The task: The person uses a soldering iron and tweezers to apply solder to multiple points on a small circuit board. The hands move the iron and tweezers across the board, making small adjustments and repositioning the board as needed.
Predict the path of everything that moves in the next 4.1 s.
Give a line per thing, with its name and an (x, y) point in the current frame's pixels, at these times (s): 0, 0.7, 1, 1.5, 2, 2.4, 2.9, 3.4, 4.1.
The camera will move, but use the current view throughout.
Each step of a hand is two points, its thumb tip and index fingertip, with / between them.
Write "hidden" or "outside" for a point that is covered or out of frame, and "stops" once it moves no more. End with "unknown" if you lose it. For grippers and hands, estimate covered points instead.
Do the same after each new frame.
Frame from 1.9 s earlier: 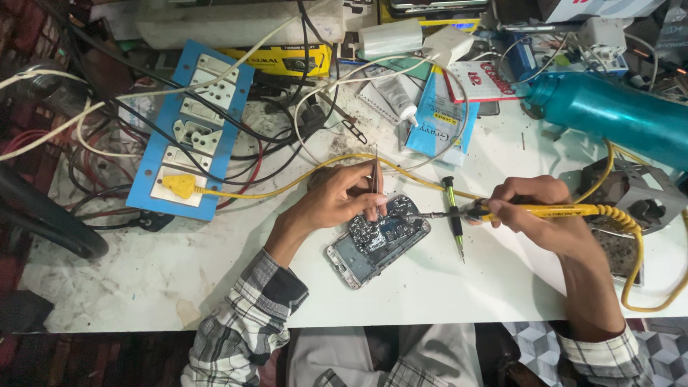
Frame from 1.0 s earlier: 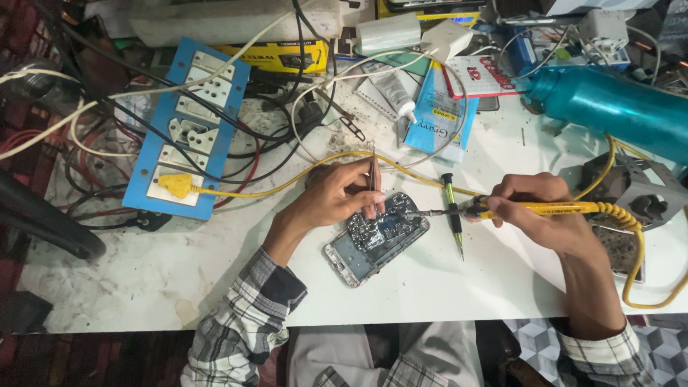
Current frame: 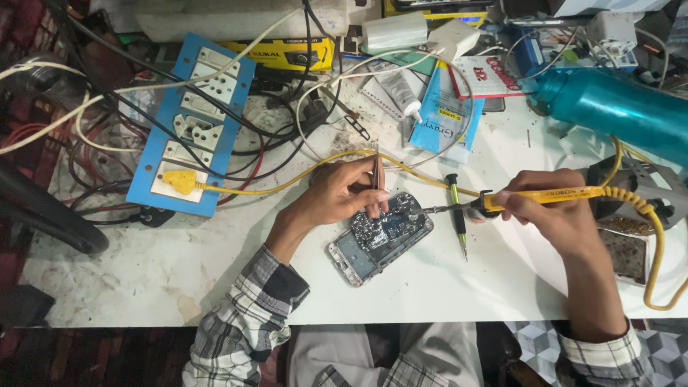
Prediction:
yellow soldering iron: (527, 198) (525, 209) (529, 210) (525, 219) (524, 220) (526, 224) (526, 227) (515, 224) (526, 222)
right hand: (504, 198)/(502, 207) (503, 211)/(500, 210) (508, 204)/(508, 214) (506, 214)/(503, 214) (503, 214)/(502, 216) (506, 221)/(502, 212) (504, 225)/(500, 211) (497, 219)/(499, 218) (507, 215)/(506, 217)

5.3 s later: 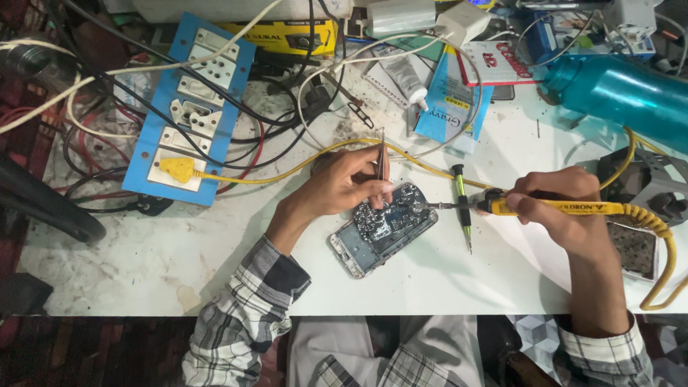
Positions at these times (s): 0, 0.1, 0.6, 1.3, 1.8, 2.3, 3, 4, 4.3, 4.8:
right hand: (517, 199)/(524, 215) (517, 201)/(522, 214) (517, 198)/(520, 211) (515, 203)/(513, 212) (516, 211)/(514, 209) (516, 198)/(514, 208) (519, 215)/(513, 211) (517, 207)/(513, 210) (520, 202)/(519, 209) (514, 203)/(512, 207)

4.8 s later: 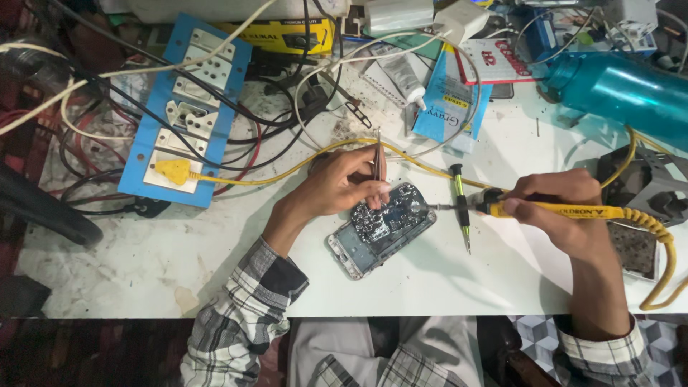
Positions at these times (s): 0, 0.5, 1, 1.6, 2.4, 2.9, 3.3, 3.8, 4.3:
yellow soldering iron: (534, 210) (529, 210) (529, 217) (527, 216) (533, 211) (532, 205) (518, 217) (526, 215) (525, 230)
right hand: (513, 203)/(512, 207) (510, 204)/(509, 207) (505, 211)/(511, 211) (501, 220)/(506, 212) (510, 209)/(512, 213) (514, 196)/(513, 210) (495, 221)/(494, 215) (502, 210)/(502, 207) (499, 226)/(498, 217)

